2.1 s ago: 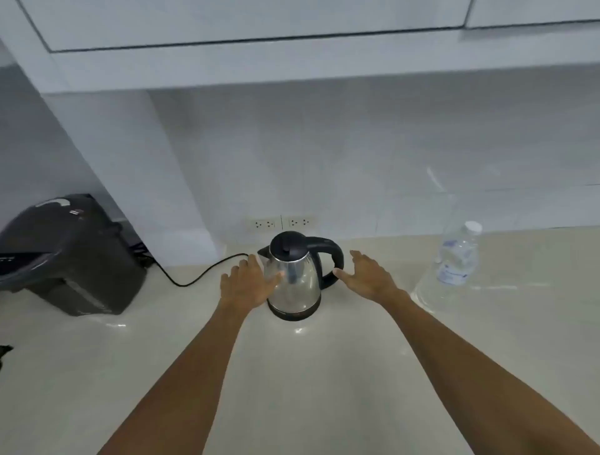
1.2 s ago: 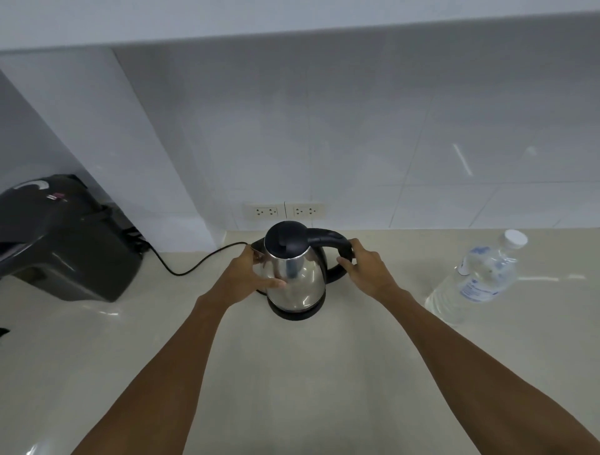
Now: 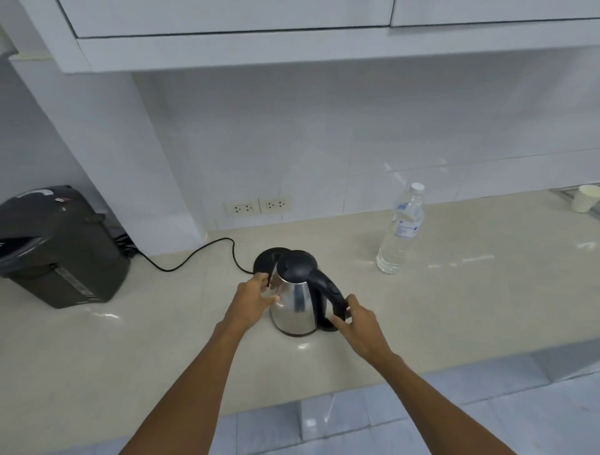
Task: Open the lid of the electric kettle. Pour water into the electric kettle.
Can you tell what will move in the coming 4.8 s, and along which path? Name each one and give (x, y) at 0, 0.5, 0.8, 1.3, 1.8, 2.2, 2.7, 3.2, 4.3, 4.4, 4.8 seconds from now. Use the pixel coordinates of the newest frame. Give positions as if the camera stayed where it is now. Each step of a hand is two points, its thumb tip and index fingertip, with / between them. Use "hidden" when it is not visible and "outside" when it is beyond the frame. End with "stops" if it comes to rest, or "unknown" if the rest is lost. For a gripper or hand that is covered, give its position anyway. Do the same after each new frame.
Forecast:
steel electric kettle with black lid and handle: (297, 294) (288, 306) (279, 310) (315, 302) (313, 300) (314, 298) (309, 301) (309, 308) (311, 302) stops
clear plastic water bottle: (400, 232) (400, 232) (400, 232) (400, 232) (400, 232) (400, 232) (400, 232) (400, 232) (408, 238) (412, 245) (426, 264)
white bottle cap: (417, 188) (417, 188) (417, 188) (417, 188) (417, 188) (417, 188) (417, 188) (417, 188) (423, 200) (428, 205) (454, 199)
left hand: (278, 301)/(269, 280) (259, 294)/(273, 322) (234, 298)/(257, 326) (270, 272)/(284, 292) (267, 268)/(281, 292) (275, 276)/(277, 291) (256, 284)/(269, 286) (263, 296)/(267, 301) (386, 299)/(371, 316) (401, 255)/(388, 271) (472, 198)/(467, 188)
right hand: (331, 315)/(343, 312) (275, 357)/(285, 352) (277, 350)/(271, 358) (299, 268)/(323, 268) (296, 267)/(310, 269) (284, 260)/(278, 257) (257, 299)/(253, 291) (297, 260)/(300, 261) (408, 242)/(420, 222) (414, 250)/(425, 227) (430, 260)/(440, 232)

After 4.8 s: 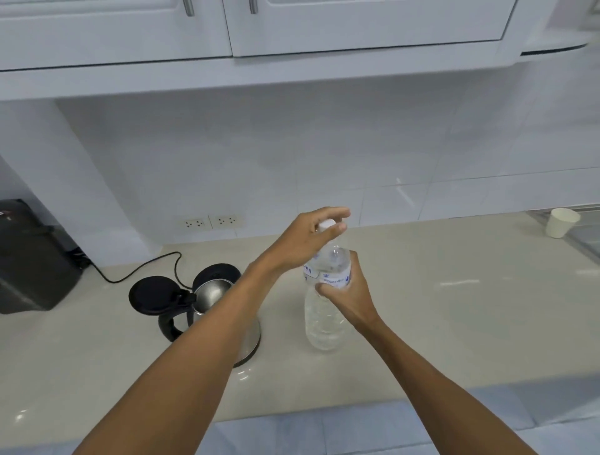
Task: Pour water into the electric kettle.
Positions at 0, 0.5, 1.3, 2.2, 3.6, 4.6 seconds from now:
clear plastic water bottle: (327, 289) (307, 291) (263, 308) (282, 331) (280, 318) (276, 320)
white bottle cap: (326, 224) (297, 221) (233, 236) (186, 251) (170, 254) (193, 255)
left hand: (343, 224)/(348, 213) (309, 226)/(308, 215) (251, 235)/(242, 235) (200, 251)/(196, 247) (184, 257)/(182, 247) (200, 254)/(206, 252)
right hand: (318, 285)/(331, 257) (287, 281)/(309, 252) (245, 301)/(261, 251) (250, 328)/(247, 282) (252, 322)/(245, 278) (248, 315)/(242, 271)

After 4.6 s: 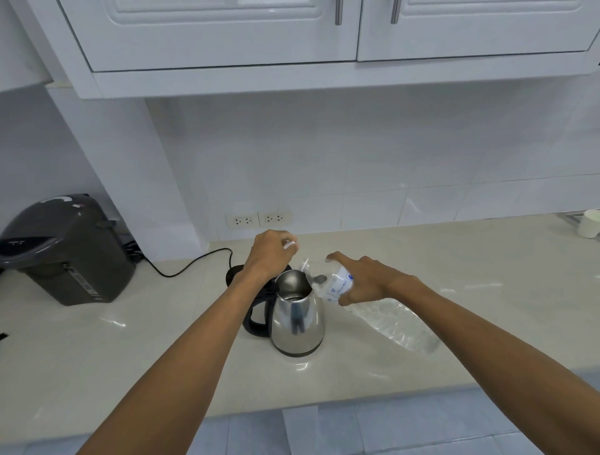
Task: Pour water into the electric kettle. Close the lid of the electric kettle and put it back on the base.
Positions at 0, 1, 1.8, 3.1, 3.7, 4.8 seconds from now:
clear plastic water bottle: (369, 305) (375, 287) (386, 280) (397, 266) (402, 269) (402, 269)
white bottle cap: (290, 244) (374, 233) (399, 232) (406, 221) (414, 228) (414, 228)
left hand: (294, 243)/(295, 242) (381, 236)/(381, 229) (400, 238)/(401, 222) (403, 231)/(402, 216) (205, 254)/(210, 252) (294, 310)/(283, 268)
right hand: (341, 301)/(328, 260) (363, 284)/(381, 247) (394, 283)/(384, 244) (390, 262)/(403, 230) (352, 308)/(376, 294) (298, 278)/(300, 282)

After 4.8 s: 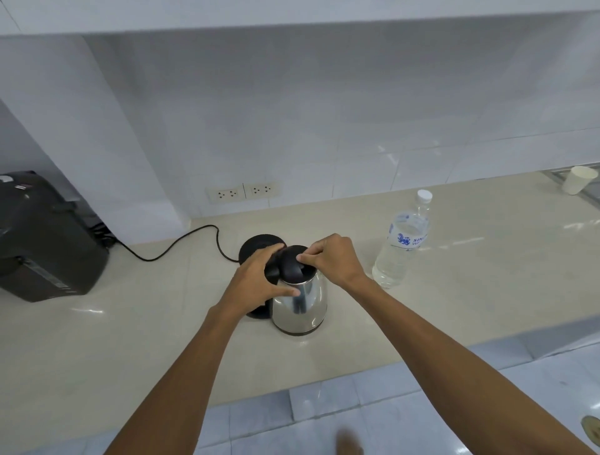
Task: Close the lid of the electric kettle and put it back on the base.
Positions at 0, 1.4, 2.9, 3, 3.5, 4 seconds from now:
steel electric kettle with black lid and handle: (296, 293) (312, 268) (259, 223) (258, 225) (263, 230) (261, 233)
left hand: (300, 293)/(283, 247) (317, 267)/(314, 265) (242, 205)/(230, 210) (243, 209)/(223, 214) (253, 211)/(242, 200) (252, 214)/(232, 210)
right hand: (301, 258)/(303, 262) (324, 248)/(322, 276) (280, 176)/(278, 198) (279, 177)/(278, 200) (285, 183)/(287, 207) (286, 187)/(289, 208)

